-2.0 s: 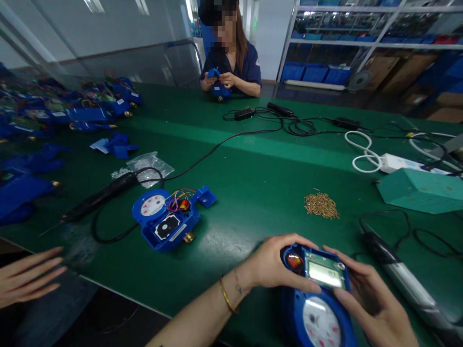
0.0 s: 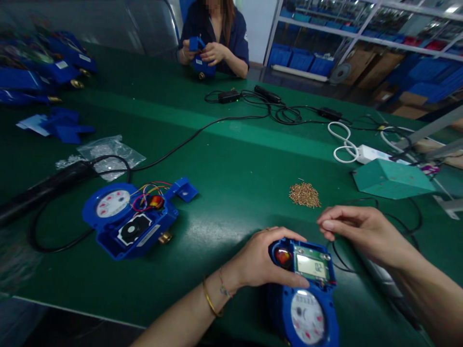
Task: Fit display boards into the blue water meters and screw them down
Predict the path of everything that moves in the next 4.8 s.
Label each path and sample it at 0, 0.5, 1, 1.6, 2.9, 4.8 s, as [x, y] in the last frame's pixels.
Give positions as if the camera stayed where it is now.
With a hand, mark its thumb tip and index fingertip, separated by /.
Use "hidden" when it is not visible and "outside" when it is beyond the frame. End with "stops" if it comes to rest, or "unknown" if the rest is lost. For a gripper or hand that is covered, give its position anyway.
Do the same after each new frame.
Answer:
small brass screw: [318, 225] [311, 231] [294, 241] [298, 243] [294, 245] hidden
left hand: [310, 288]/[308, 245] [313, 294]/[300, 232] [311, 289]/[300, 233] [315, 296]/[299, 235] [319, 296]/[300, 234] [315, 294]/[299, 235]
right hand: [321, 224]/[320, 229] [311, 231]/[315, 236] [291, 249]/[301, 245] [291, 245]/[302, 248] [287, 242]/[305, 251] unknown

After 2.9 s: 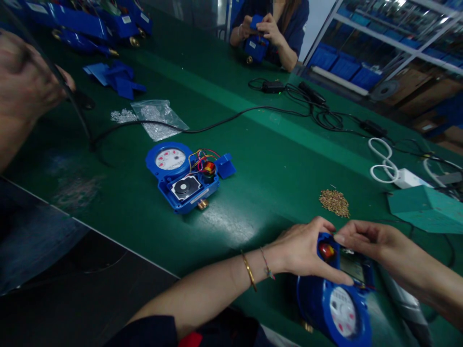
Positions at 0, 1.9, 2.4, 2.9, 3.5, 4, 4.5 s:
blue water meter: [336, 289] [336, 286] [336, 286] [334, 283] [332, 277] stops
silver and black electric screwdriver: [407, 307] hidden hidden outside outside outside outside
small brass screw: hidden hidden hidden hidden hidden [327, 193] [365, 208]
left hand: [357, 289]/[336, 231] [353, 286]/[337, 232] [350, 285]/[338, 233] [350, 287]/[336, 235] [313, 199]/[317, 201] [331, 195]/[325, 194] [376, 209]/[347, 201]

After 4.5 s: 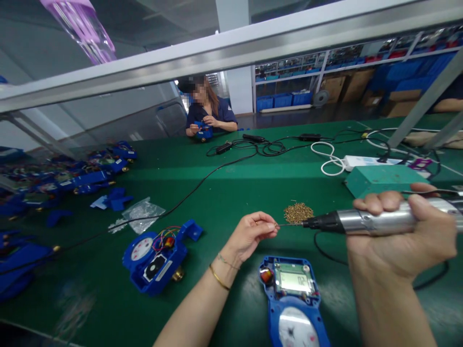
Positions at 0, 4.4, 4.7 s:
blue water meter: [153, 259] hidden [317, 346]
LCD display board in blue holder: [192, 230] hidden [262, 280]
silver and black electric screwdriver: [387, 220] hidden [411, 318]

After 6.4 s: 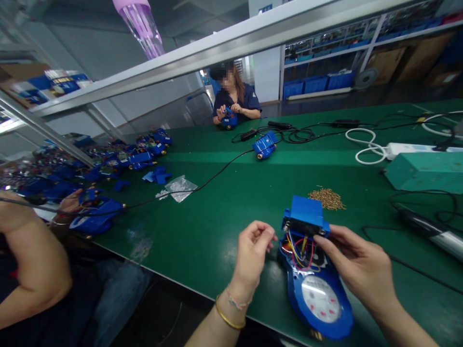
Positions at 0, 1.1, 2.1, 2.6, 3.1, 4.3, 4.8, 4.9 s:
LCD display board in blue holder: [306, 218] [311, 221] [316, 221] stops
left hand: [274, 227]/[273, 233] [289, 237]/[286, 241] [300, 233]/[292, 239] [304, 235]/[295, 241] [303, 237]/[296, 242] [308, 239]/[292, 240] [306, 236]/[298, 242] [310, 241]/[298, 242]
right hand: [317, 239]/[317, 235] [322, 243]/[321, 239] [324, 242]/[327, 238] [325, 242]/[330, 238] [325, 241]/[330, 237] [327, 240]/[331, 235] [324, 240]/[326, 234] [324, 240]/[326, 234]

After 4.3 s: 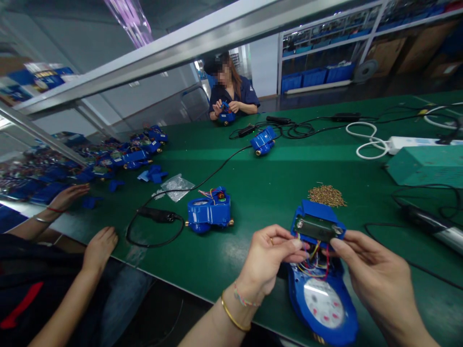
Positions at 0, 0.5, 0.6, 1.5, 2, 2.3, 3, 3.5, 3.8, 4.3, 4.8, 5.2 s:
LCD display board in blue holder: [318, 224] [317, 223] [318, 223] [313, 231] [312, 232] [307, 229] [306, 232] [308, 238] [307, 238] [302, 226] [304, 231] [303, 232]
left hand: [310, 243]/[293, 242] [308, 239]/[299, 244] [312, 244]/[299, 245] [308, 260]/[305, 208] [307, 252]/[301, 211] [303, 253]/[300, 214] [308, 253]/[295, 221] [311, 260]/[297, 226] [310, 260]/[294, 223] [299, 249]/[294, 223] [300, 248]/[291, 221] [301, 248]/[288, 219]
right hand: [330, 242]/[334, 236] [327, 243]/[328, 235] [327, 243]/[329, 235] [327, 240]/[316, 236] [331, 244]/[335, 227] [308, 249]/[300, 252] [326, 287]/[306, 275] [334, 282]/[326, 277] [331, 268]/[327, 261] [314, 251]/[314, 256] [322, 251]/[325, 263] [313, 251]/[312, 255]

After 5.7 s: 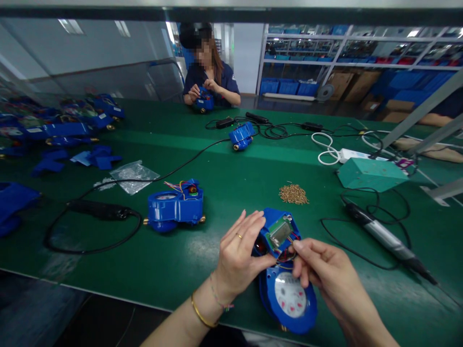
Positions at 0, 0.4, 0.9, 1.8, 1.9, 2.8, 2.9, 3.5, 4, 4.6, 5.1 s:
left hand: [276, 248]/[268, 221] [274, 248]/[269, 221] [275, 250]/[264, 219] [277, 250]/[263, 220] [278, 251]/[263, 222] [279, 248]/[265, 224] [278, 249]/[264, 225] [291, 251]/[274, 222] [291, 247]/[272, 222] [293, 254]/[277, 220] [294, 257]/[283, 222]
right hand: [292, 243]/[292, 259] [292, 245]/[293, 258] [289, 249]/[288, 257] [288, 247]/[285, 261] [289, 246]/[286, 260] [286, 244]/[289, 254] [285, 244]/[288, 255] [286, 246]/[291, 259] [283, 246]/[288, 258] [298, 253]/[301, 261] [302, 243]/[313, 256]

